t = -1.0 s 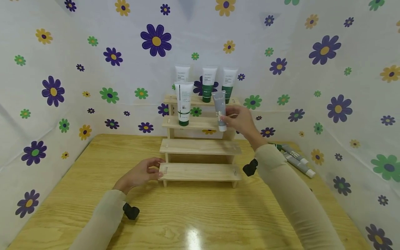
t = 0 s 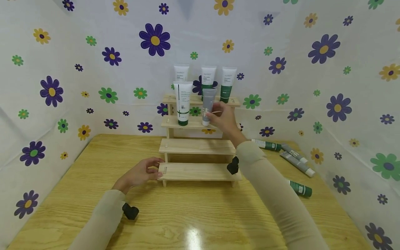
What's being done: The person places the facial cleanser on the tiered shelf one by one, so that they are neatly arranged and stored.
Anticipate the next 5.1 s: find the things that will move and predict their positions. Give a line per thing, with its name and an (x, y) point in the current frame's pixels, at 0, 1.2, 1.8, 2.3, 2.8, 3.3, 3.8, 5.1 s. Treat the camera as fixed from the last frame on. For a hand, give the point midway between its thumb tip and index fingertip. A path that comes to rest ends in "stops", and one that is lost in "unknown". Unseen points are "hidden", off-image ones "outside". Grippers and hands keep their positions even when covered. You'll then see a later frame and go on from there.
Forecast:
right hand: (210, 110) (208, 110) (208, 110) (214, 112) (240, 117) (257, 130) (269, 141) unknown

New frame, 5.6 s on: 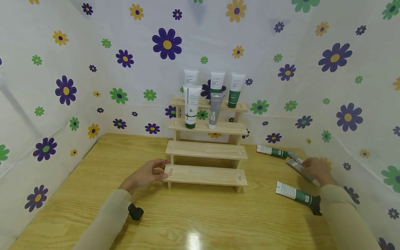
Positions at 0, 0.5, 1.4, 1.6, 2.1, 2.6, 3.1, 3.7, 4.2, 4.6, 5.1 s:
gray cleanser tube with white cap: (302, 172) (301, 174) (294, 164) (293, 162) (284, 145) (276, 136) (266, 127) (257, 120) (249, 115) (242, 114) (235, 112)

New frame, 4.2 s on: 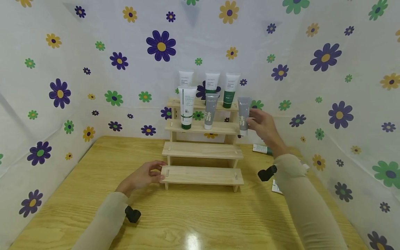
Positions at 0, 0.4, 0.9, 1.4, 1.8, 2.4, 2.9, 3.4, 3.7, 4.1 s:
gray cleanser tube with white cap: (244, 115) (237, 114) (230, 113) stops
right hand: (247, 114) (240, 113) (234, 112) (233, 111) (233, 111) (232, 112) (232, 113) (253, 133) (267, 150) (286, 170)

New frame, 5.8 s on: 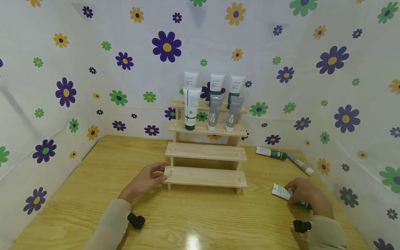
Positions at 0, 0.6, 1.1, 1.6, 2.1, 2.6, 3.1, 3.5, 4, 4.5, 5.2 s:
white and green cleanser tube: (291, 197) (292, 192) (292, 190) (287, 182) (274, 168) (260, 153) (245, 142) (236, 135) (225, 135) (215, 135) (203, 135)
right hand: (286, 192) (286, 187) (287, 184) (279, 177) (270, 163) (258, 148) (244, 138) (236, 132) (226, 131) (217, 132) (205, 132)

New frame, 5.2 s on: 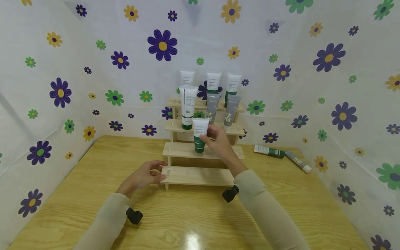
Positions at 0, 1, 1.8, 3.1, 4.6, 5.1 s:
white and green cleanser tube: (200, 135) (189, 138) (189, 138) (197, 138) stops
right hand: (202, 132) (191, 134) (191, 134) (198, 135) (257, 140) (268, 150)

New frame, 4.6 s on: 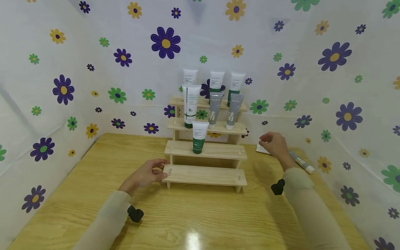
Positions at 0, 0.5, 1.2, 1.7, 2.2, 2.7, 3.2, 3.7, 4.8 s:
white and green cleanser tube: (264, 149) (264, 149) (271, 154) (270, 157) (268, 148) (265, 138) (257, 134) (249, 132) (224, 139)
right hand: (259, 140) (271, 150) (271, 155) (270, 157) (268, 147) (266, 138) (258, 134) (249, 133) (226, 139)

